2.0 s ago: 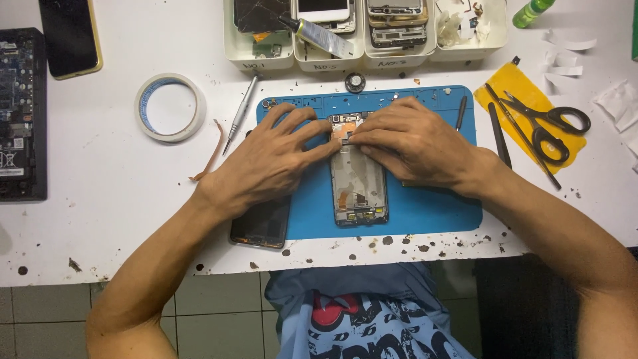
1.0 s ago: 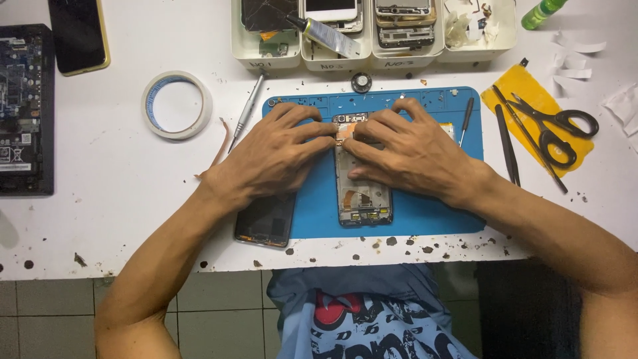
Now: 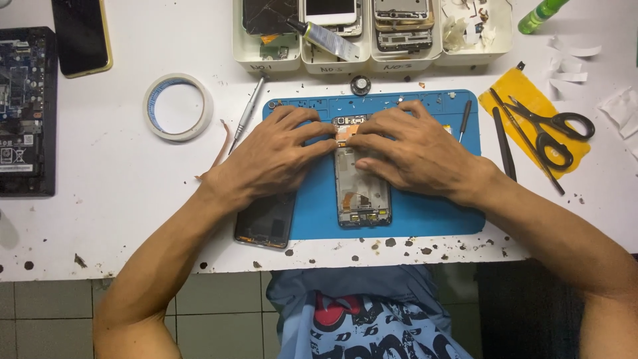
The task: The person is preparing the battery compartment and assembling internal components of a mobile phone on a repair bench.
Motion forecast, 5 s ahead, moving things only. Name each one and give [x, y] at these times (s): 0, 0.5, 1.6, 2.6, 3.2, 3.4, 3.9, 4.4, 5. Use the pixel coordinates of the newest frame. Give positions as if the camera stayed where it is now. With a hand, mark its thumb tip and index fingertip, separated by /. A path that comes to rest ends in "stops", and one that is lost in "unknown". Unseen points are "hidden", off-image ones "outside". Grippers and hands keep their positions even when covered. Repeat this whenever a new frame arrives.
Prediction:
small black-handled screwdriver: [465, 119] [465, 119] [465, 119] hidden [462, 133] [462, 131] [437, 80] [398, 90] [399, 90]
left hand: [312, 151]/[337, 142] [315, 154]/[341, 139] [313, 150]/[347, 130] [292, 107]/[305, 101] [206, 49]/[202, 64] [223, 58]/[217, 69] [299, 104]/[319, 85] [325, 101]/[350, 99] [326, 100]/[352, 100]
right hand: [359, 167]/[349, 140] [349, 169]/[342, 140] [365, 165]/[357, 130] [416, 99]/[408, 81] [453, 118]/[476, 116] [452, 120]/[467, 113] [459, 71]/[460, 63] [405, 95]/[401, 85] [411, 95]/[405, 89]

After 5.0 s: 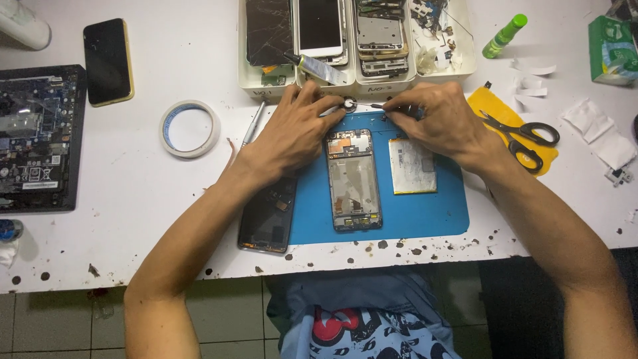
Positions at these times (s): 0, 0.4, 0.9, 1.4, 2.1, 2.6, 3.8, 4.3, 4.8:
small black-handled screwdriver: [382, 107] [380, 106] [384, 105] [412, 86] [412, 86] [385, 118] [417, 113] [410, 119] [416, 113]
small round black and silver magnet: [349, 104] [348, 104] [350, 104] hidden hidden [353, 119] stops
left hand: [319, 117]/[342, 117] [322, 118]/[342, 117] [335, 111]/[345, 103] [343, 95]/[345, 95] [337, 116]/[332, 128] [341, 134]/[346, 137] [255, 111]/[234, 140] [260, 116]/[256, 121] [254, 113]/[255, 113]
right hand: [393, 111]/[387, 107] [390, 111]/[383, 109] [395, 110]/[388, 103] [416, 93]/[414, 85] [418, 92]/[416, 84] [392, 121]/[385, 117] [424, 105]/[423, 98] [422, 120]/[420, 106] [427, 114]/[427, 103]

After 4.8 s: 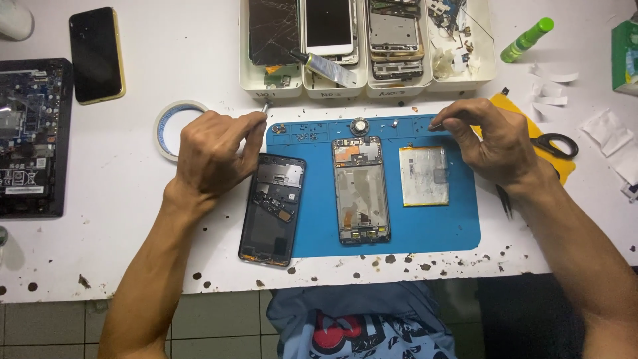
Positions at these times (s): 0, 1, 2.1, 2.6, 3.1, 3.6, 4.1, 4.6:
left hand: [259, 119]/[260, 120] [251, 117]/[252, 122] [251, 117]/[252, 121] [250, 118]/[253, 119] [251, 118]/[253, 121] [254, 120]/[253, 121] [249, 116]/[253, 115] [266, 185]/[269, 155]
right hand: [445, 125]/[446, 113] [443, 121]/[446, 111] [446, 119]/[451, 105] stops

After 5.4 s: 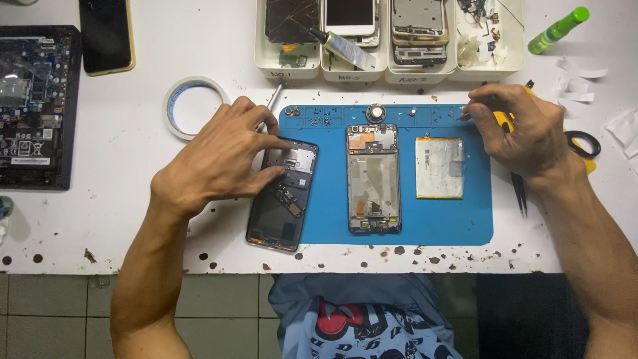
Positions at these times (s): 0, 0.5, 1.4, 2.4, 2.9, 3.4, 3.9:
left hand: [282, 177]/[290, 147] [281, 170]/[281, 156] [247, 83]/[249, 85] [279, 177]/[284, 148] [284, 166]/[285, 150] [276, 126]/[281, 120] [273, 114]/[270, 120]

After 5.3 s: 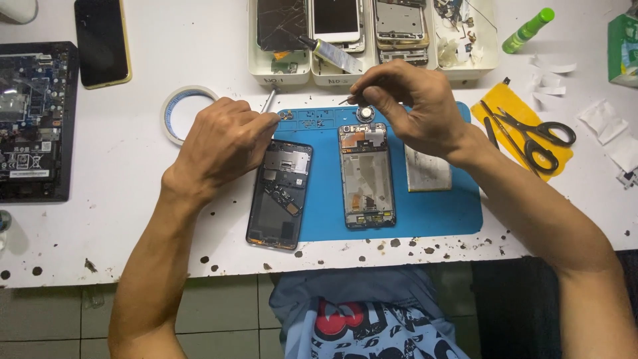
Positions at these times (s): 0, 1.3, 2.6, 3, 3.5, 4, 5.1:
small black-handled screwdriver: [358, 95] [324, 109] [329, 106] [337, 97] [329, 117] [330, 108] [338, 91]
black tweezers: [491, 137] [491, 137] [491, 137] [491, 137] [491, 137] [509, 185] [278, 114]
left hand: [272, 120]/[268, 127] [271, 121]/[267, 132] [228, 102]/[233, 97] [264, 107]/[266, 97] [538, 136]/[509, 137] [512, 159]/[521, 166] [282, 116]/[287, 109]
right hand: [365, 96]/[357, 87] [328, 103]/[318, 100] [334, 98]/[328, 94] [341, 89]/[335, 86] [332, 103]/[327, 104] [333, 104]/[327, 101] [346, 83]/[338, 78]

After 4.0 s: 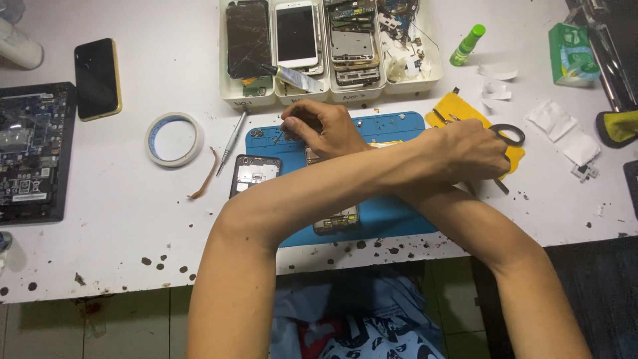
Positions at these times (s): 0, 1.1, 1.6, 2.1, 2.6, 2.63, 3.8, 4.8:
small black-handled screwdriver: [285, 124] [288, 108] [288, 110] [289, 110] [289, 111] [289, 111] [292, 105] [355, 104]
black tweezers: [469, 185] [244, 133] [247, 134] [247, 134] [247, 135] [247, 135] [251, 135] [252, 138]
left hand: [468, 160]/[478, 166] [247, 134]/[251, 127] [250, 135]/[255, 127] [250, 133]/[254, 127] [251, 136]/[255, 128] stops
right hand: [286, 120]/[282, 117] [293, 101]/[288, 97] [293, 102]/[289, 99] [293, 104]/[288, 101] [293, 105]/[288, 102] [293, 105]/[288, 102] [298, 99]/[295, 97] [361, 95]/[361, 91]

